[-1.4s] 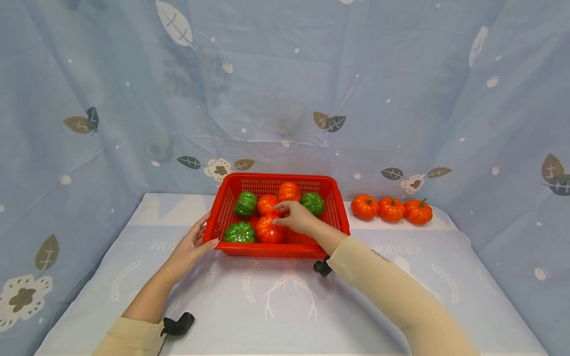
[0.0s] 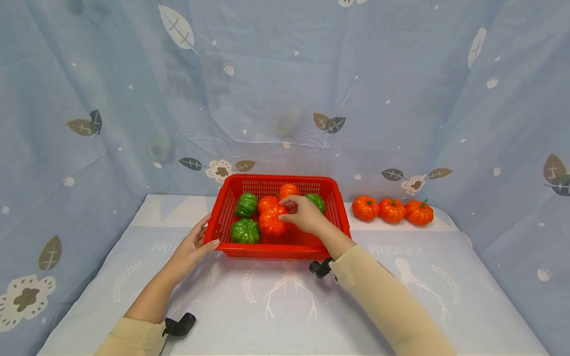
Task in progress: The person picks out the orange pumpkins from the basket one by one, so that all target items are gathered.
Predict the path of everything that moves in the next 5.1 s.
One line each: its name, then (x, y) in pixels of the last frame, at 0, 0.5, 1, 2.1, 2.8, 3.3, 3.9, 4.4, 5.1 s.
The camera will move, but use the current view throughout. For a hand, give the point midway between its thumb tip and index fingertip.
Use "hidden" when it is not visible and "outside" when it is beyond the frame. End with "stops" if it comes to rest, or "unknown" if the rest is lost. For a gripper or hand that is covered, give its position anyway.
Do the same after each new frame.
orange toy pumpkin: (273, 222) (287, 211) (315, 207) (379, 220) (379, 229) (378, 234) (377, 238) (376, 236) (375, 231)
right hand: (276, 212) (290, 204) (323, 204) (387, 218) (384, 225) (382, 226) (382, 230) stops

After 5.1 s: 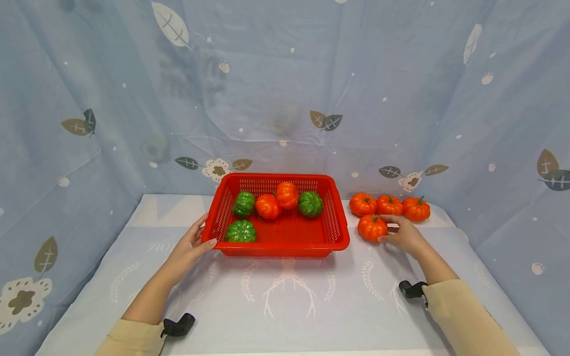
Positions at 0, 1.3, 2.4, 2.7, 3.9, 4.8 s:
right hand: (377, 228) (374, 224) (358, 202) (334, 193) (281, 188) (279, 190)

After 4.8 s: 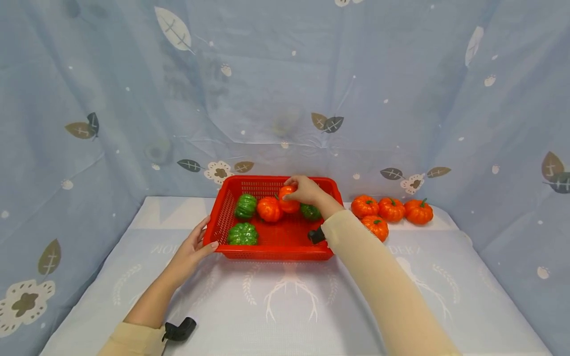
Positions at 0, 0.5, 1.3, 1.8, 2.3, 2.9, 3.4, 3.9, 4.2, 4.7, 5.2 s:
orange toy pumpkin: (289, 199) (291, 189) (332, 183) (371, 194) (398, 210) (408, 226) (407, 230) (409, 238) (411, 241) (406, 234) (403, 234)
right hand: (281, 192) (284, 184) (329, 176) (369, 188) (398, 200) (409, 217) (409, 223) (411, 230) (415, 233) (412, 229) (410, 232)

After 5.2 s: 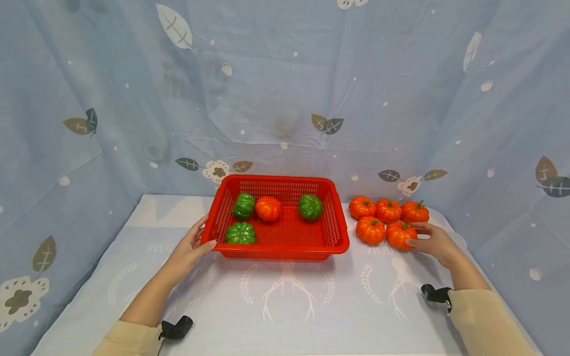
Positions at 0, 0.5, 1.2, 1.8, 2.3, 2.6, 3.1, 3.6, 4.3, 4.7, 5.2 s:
right hand: (406, 234) (404, 233) (409, 227) (393, 212) (357, 192) (328, 181) (287, 175) (267, 193) (262, 202) (264, 206) (271, 202)

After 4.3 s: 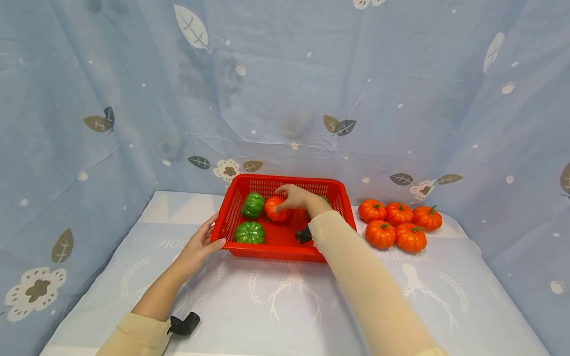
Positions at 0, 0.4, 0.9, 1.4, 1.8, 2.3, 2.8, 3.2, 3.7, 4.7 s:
orange toy pumpkin: (277, 209) (277, 209) (285, 206) (296, 198) (315, 200) (351, 208) (384, 219) (417, 224) (442, 237) (449, 239)
right hand: (272, 202) (273, 206) (281, 202) (292, 195) (310, 195) (348, 206) (383, 220) (412, 221) (440, 235) (450, 236)

